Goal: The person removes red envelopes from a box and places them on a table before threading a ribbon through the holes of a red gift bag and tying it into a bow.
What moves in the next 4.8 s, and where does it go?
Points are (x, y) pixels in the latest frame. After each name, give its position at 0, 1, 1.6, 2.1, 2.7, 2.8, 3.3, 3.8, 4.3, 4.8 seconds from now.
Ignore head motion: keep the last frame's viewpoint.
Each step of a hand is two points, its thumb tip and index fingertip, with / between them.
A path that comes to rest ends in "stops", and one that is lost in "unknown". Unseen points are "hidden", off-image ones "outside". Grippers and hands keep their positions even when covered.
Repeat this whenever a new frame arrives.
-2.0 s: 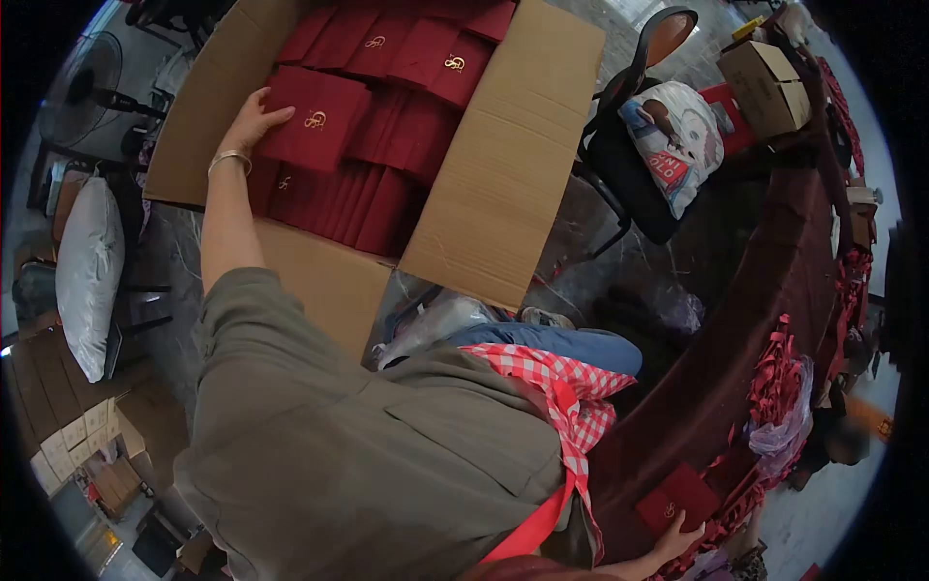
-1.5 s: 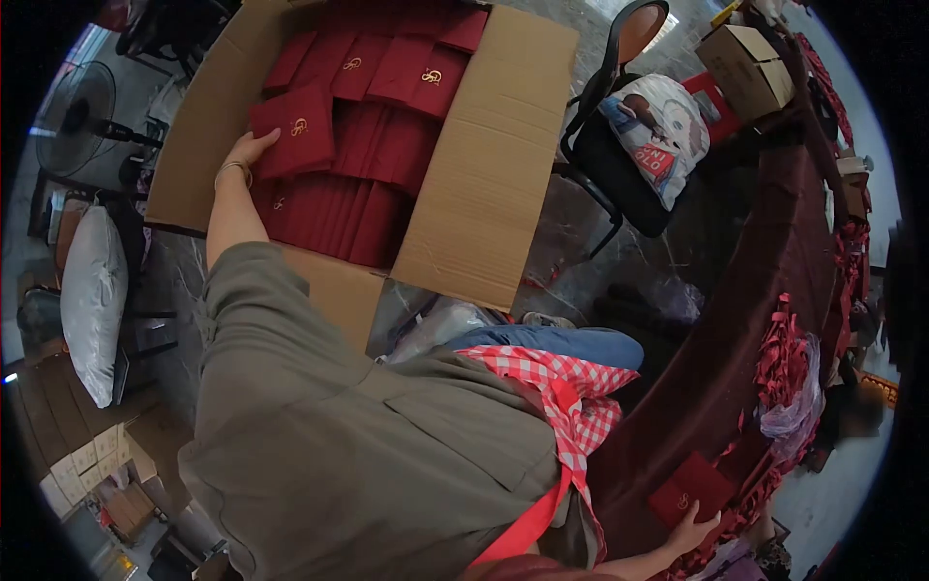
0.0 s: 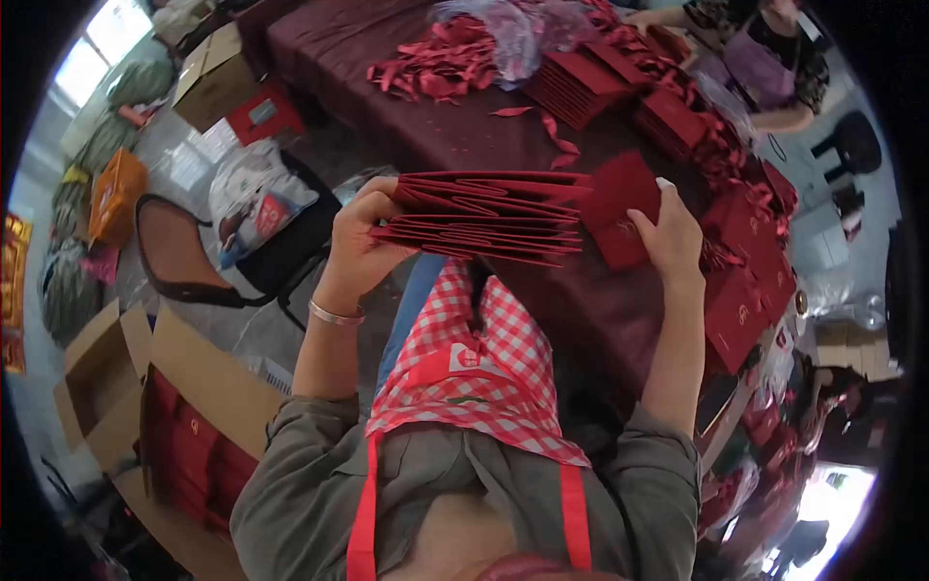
stack of folded red gift bags: (483, 216) (586, 229) (558, 248) (567, 247) (570, 243) (570, 242) (571, 244) (571, 244) (572, 241) (581, 222)
second stack of folded red gift bags: (621, 208) (630, 171) (591, 188) (595, 183) (598, 179) (597, 179) (603, 176) (603, 173) (599, 169) (590, 165)
left hand: (425, 242)/(402, 223) (545, 229)/(554, 208) (546, 238)/(543, 215) (548, 239)/(549, 213) (546, 230)/(554, 190) (547, 231)/(555, 194) (546, 231)/(556, 198) (547, 231)/(554, 190) (547, 231)/(555, 196) (548, 234)/(544, 213)
right hand: (635, 211)/(659, 180) (643, 195)/(667, 164) (602, 218)/(616, 191) (614, 194)/(621, 182) (615, 176)/(627, 173) (614, 174)/(628, 173) (621, 162)/(623, 145) (633, 172)/(616, 159) (612, 178)/(615, 160) (604, 190)/(600, 168)

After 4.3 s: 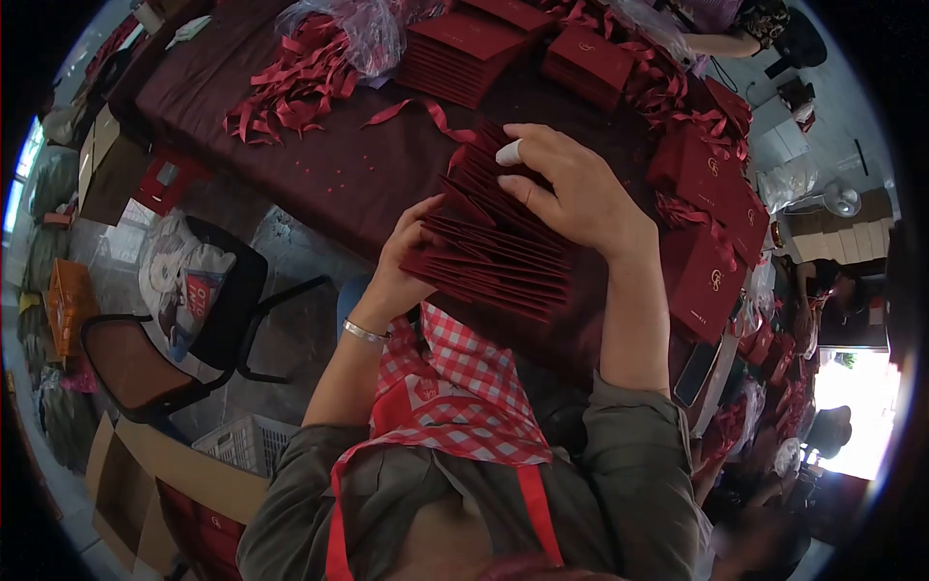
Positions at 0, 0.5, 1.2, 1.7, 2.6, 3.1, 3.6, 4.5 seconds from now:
stack of folded red gift bags: (486, 264) (489, 246) (485, 224) (481, 214) (495, 223) (490, 221) (510, 237) (529, 228)
flat red paper bag: hidden hidden hidden hidden (147, 402) (219, 530) hidden hidden
left hand: (455, 259)/(453, 216) (457, 261)/(445, 240) (461, 260)/(450, 226) (464, 260)/(444, 216) (169, 438)/(157, 433) (219, 533)/(202, 536) (428, 287)/(391, 219) (502, 256)/(506, 217)
right hand: (514, 185)/(513, 157) (505, 206)/(495, 177) (502, 225)/(487, 193) (490, 242)/(491, 181) (505, 189)/(490, 153) (492, 218)/(501, 147) (505, 249)/(522, 193) (559, 278)/(592, 210)

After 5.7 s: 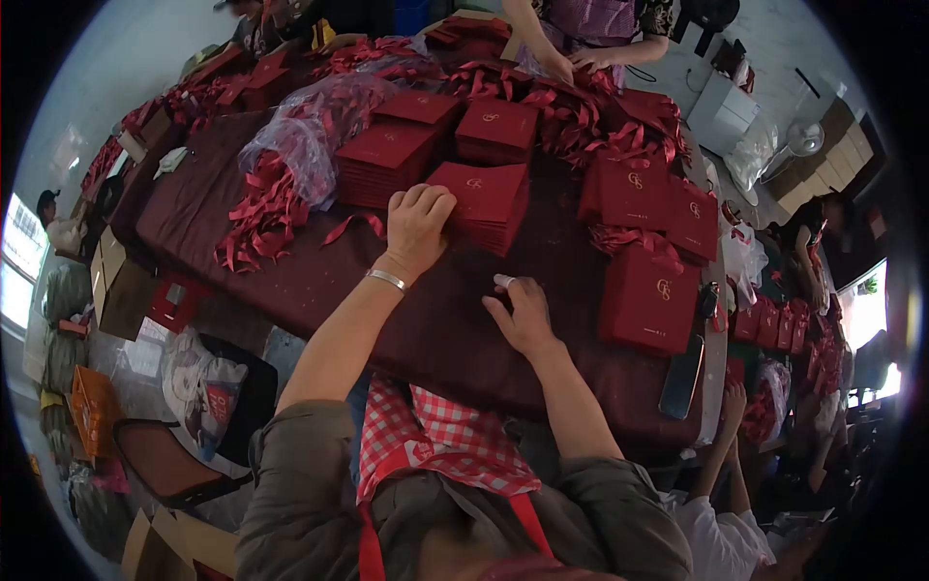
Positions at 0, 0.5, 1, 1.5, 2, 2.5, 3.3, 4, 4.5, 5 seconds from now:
stack of folded red gift bags: (478, 203) (468, 202) (471, 187) stops
red gift bag with gold logo: (478, 190) (474, 192) (475, 175) (470, 165) stops
red satin ribbon: (356, 222) (356, 222) (356, 222) (380, 236) (418, 279) (439, 292) (446, 306) (494, 367) (524, 429) (585, 362)
left hand: (442, 223)/(452, 201) (448, 228)/(461, 209) (450, 217)/(464, 187) (381, 247)/(391, 221) (451, 305)/(448, 296) (459, 325)/(462, 311) (459, 322)/(459, 313) (461, 322)/(460, 310) (472, 332)/(456, 303) (440, 294)/(432, 286)
right hand: (487, 302)/(500, 281) (484, 300)/(498, 283) (484, 301)/(497, 287) (485, 300)/(494, 288) (478, 307)/(489, 306) (455, 301)/(462, 302) (447, 353)/(456, 352) (537, 407)/(555, 411) (586, 379)/(574, 365) (525, 338)/(521, 335)

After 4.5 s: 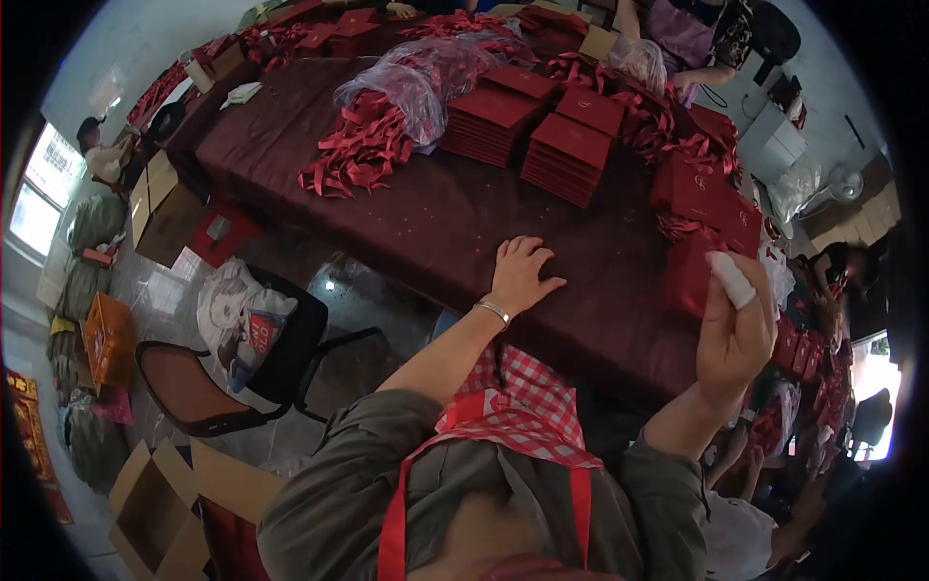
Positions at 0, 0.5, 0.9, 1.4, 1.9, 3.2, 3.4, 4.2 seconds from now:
red gift bag with gold logo: (572, 139) (572, 139) (575, 141) (573, 146) (596, 260) (580, 285) stops
red satin ribbon: (697, 283) (657, 317) (659, 312) (665, 311) hidden hidden hidden hidden
left hand: (559, 282)/(548, 254) (542, 240)/(535, 233) (536, 129)/(514, 137) (533, 170)/(532, 183) (554, 244)/(546, 216) (562, 260)/(564, 256) stops
right hand: (710, 276)/(710, 258) (604, 293)/(602, 291) (604, 297)/(601, 290) (609, 292)/(609, 281) (633, 283)/(636, 294) (589, 269)/(587, 259) (588, 268)/(586, 259) (576, 256)/(572, 251)

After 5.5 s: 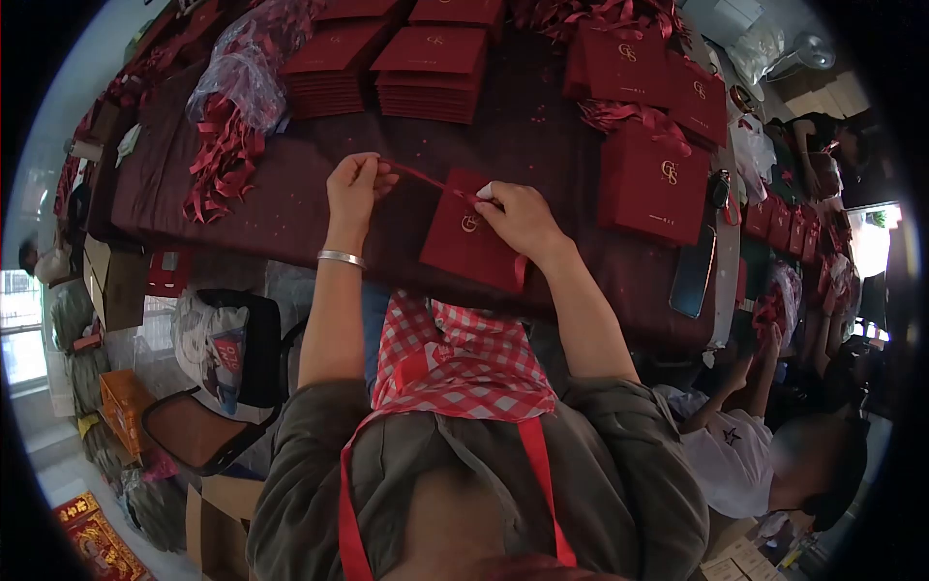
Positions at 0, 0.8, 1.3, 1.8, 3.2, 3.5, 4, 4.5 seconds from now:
red gift bag with gold logo: (476, 231) (481, 230) (486, 213) stops
red satin ribbon: (443, 186) (468, 200) (465, 189) (468, 187) (454, 194) stops
left hand: (380, 159)/(385, 157) (479, 265)/(480, 254) (451, 259)/(449, 247) (430, 227)/(426, 213) (446, 250)/(443, 250) (443, 247)/(442, 249) (441, 248)/(444, 245) (440, 248)/(447, 236)
right hand: (481, 205)/(484, 194) (485, 190)/(480, 181) (476, 237)/(478, 210) (464, 242)/(472, 232) (471, 219)/(471, 209) (470, 225)/(471, 219) (461, 244)/(465, 241) (457, 249)/(458, 243)

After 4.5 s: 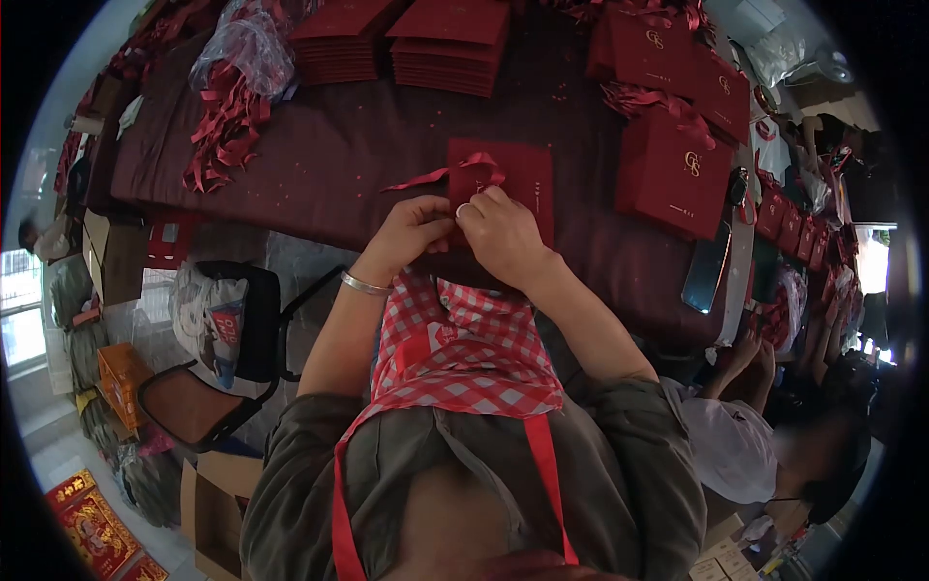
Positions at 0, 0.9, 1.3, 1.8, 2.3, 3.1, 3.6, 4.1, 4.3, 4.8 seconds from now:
red gift bag with gold logo: (499, 195) (499, 191) (497, 190) (497, 184) (498, 189) (496, 187) (496, 191) (477, 196) (475, 201) (477, 254)
red satin ribbon: (472, 164) (468, 160) (451, 178) (438, 181) (447, 185) (441, 185) (425, 196) (407, 191) (405, 195) (391, 224)
left hand: (452, 224)/(459, 212) (445, 219)/(450, 209) (412, 226)/(409, 219) (391, 214)/(385, 210) (409, 210)/(405, 183) (405, 212)/(405, 178) (384, 200)/(380, 196) (365, 185)/(363, 181) (348, 185)/(344, 179) (234, 172)/(228, 178)
right hand: (470, 225)/(471, 219) (476, 227)/(488, 185) (473, 229)/(492, 166) (472, 231)/(475, 180) (485, 220)/(500, 167) (487, 219)/(500, 175) (484, 223)/(495, 179) (504, 257)/(504, 209) (504, 274)/(504, 218) (521, 281)/(518, 249)

